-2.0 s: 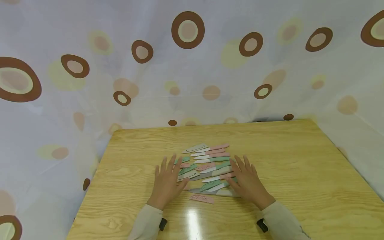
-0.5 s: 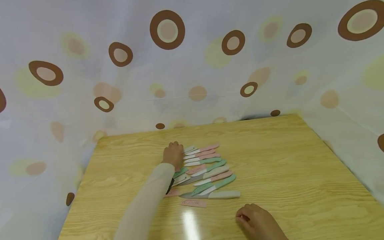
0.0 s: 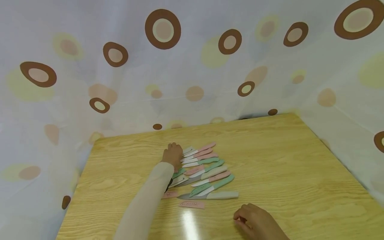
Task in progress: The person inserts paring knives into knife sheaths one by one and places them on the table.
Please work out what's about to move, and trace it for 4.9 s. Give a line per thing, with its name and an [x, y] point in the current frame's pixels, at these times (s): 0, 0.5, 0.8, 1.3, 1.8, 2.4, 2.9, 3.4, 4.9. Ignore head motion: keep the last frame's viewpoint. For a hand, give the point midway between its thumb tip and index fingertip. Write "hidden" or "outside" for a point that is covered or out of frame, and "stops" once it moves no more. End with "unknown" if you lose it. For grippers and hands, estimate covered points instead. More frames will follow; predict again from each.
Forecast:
cream knife sheath: [186, 151] [179, 149] [176, 144] [179, 170] [180, 175] [180, 176] [178, 177] stops
cream-handled steel knife: [208, 196] [208, 196] [208, 196] [208, 196] [208, 195] [209, 198] [209, 199] [210, 198] [221, 183]
left hand: [183, 155] [175, 150] [172, 148] [179, 170] [176, 176] [177, 177] [174, 178] stops
right hand: [237, 218] [236, 213] [229, 197] [223, 191] [219, 194] [221, 193] [221, 194] [221, 195] [233, 184]

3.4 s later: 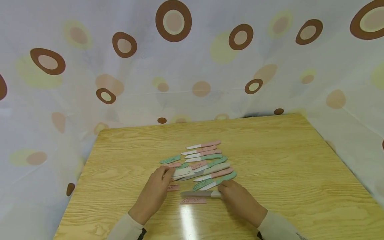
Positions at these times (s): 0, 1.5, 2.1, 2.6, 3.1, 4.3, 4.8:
cream knife sheath: [181, 171] [182, 174] [183, 176] [183, 176] hidden [195, 179] [194, 179]
cream-handled steel knife: [212, 194] [224, 179] [226, 178] [226, 178] [225, 180] [214, 179] [212, 182]
right hand: [224, 191] [237, 181] [240, 178] [239, 178] [240, 178] [225, 178] [220, 181]

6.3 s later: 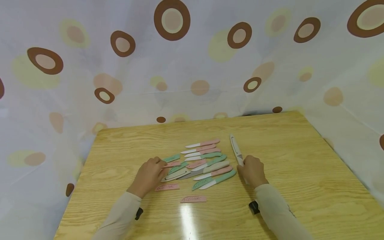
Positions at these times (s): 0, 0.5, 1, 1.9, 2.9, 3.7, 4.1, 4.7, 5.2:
green knife sheath: [172, 158] [172, 158] [172, 158] [176, 155] [175, 154] [176, 155] [178, 160] [181, 163] [181, 165]
green-handled paring knife: [217, 180] [217, 180] [217, 180] [217, 180] [217, 180] [219, 183] [219, 183] [225, 189] [226, 187]
left hand: [173, 166] [171, 168] [176, 154] [178, 155] [176, 154] [180, 155] [183, 160] [184, 162] [184, 163]
right hand: [244, 166] [244, 163] [228, 178] [225, 193] [223, 194] [224, 175] [223, 178] [225, 184] [225, 180]

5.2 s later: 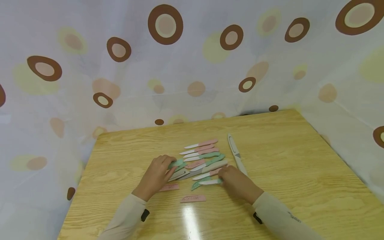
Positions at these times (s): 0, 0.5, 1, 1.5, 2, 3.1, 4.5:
green knife sheath: [177, 163] [180, 165] [185, 167] [187, 168] [191, 169] [199, 175] [243, 146]
green-handled paring knife: [219, 181] [217, 168] [214, 168] [214, 169] [214, 170] [207, 176] [249, 154]
left hand: [182, 163] [185, 165] [191, 167] [192, 167] [195, 169] [200, 174] [175, 163]
right hand: [223, 179] [223, 168] [220, 167] [220, 168] [221, 168] [212, 176] [252, 157]

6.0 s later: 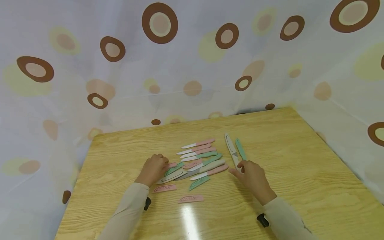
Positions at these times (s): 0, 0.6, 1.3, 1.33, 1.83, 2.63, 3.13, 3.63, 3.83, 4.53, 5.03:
pink knife sheath: [172, 165] [172, 164] [167, 151] [167, 150] [171, 157] [168, 160] [166, 161] [166, 163] [166, 163] [168, 162] [175, 163]
pink-handled paring knife: [197, 153] [197, 153] [197, 153] [197, 153] [197, 153] [197, 153] [196, 152] [197, 153] [197, 153] [198, 147] [208, 158]
left hand: [175, 164] [174, 165] [171, 152] [170, 152] [173, 157] [171, 161] [170, 162] [169, 163] [169, 163] [171, 163] [177, 163]
right hand: [237, 167] [234, 173] [232, 172] [232, 172] [225, 156] [206, 147] [204, 150] [204, 151] [204, 151] [206, 146] [215, 156]

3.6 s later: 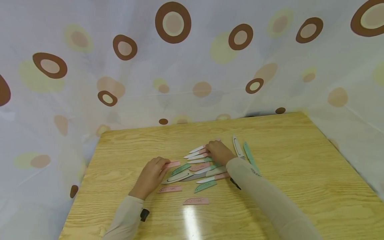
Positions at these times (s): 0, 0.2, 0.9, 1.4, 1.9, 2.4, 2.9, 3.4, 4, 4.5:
pink knife sheath: [173, 164] [174, 164] [175, 163] [181, 164] [184, 165] [186, 165] [195, 168] [195, 169] [215, 153] [254, 147]
pink-handled paring knife: [204, 155] [204, 155] [206, 149] [216, 161] [214, 165] [213, 166] [207, 167] [205, 168] [229, 158] [261, 159]
left hand: [176, 164] [176, 164] [178, 163] [183, 165] [187, 165] [189, 165] [196, 166] [197, 166] [186, 162] [182, 166]
right hand: [211, 153] [210, 153] [214, 148] [223, 159] [221, 164] [222, 164] [215, 165] [215, 166] [237, 159] [266, 162]

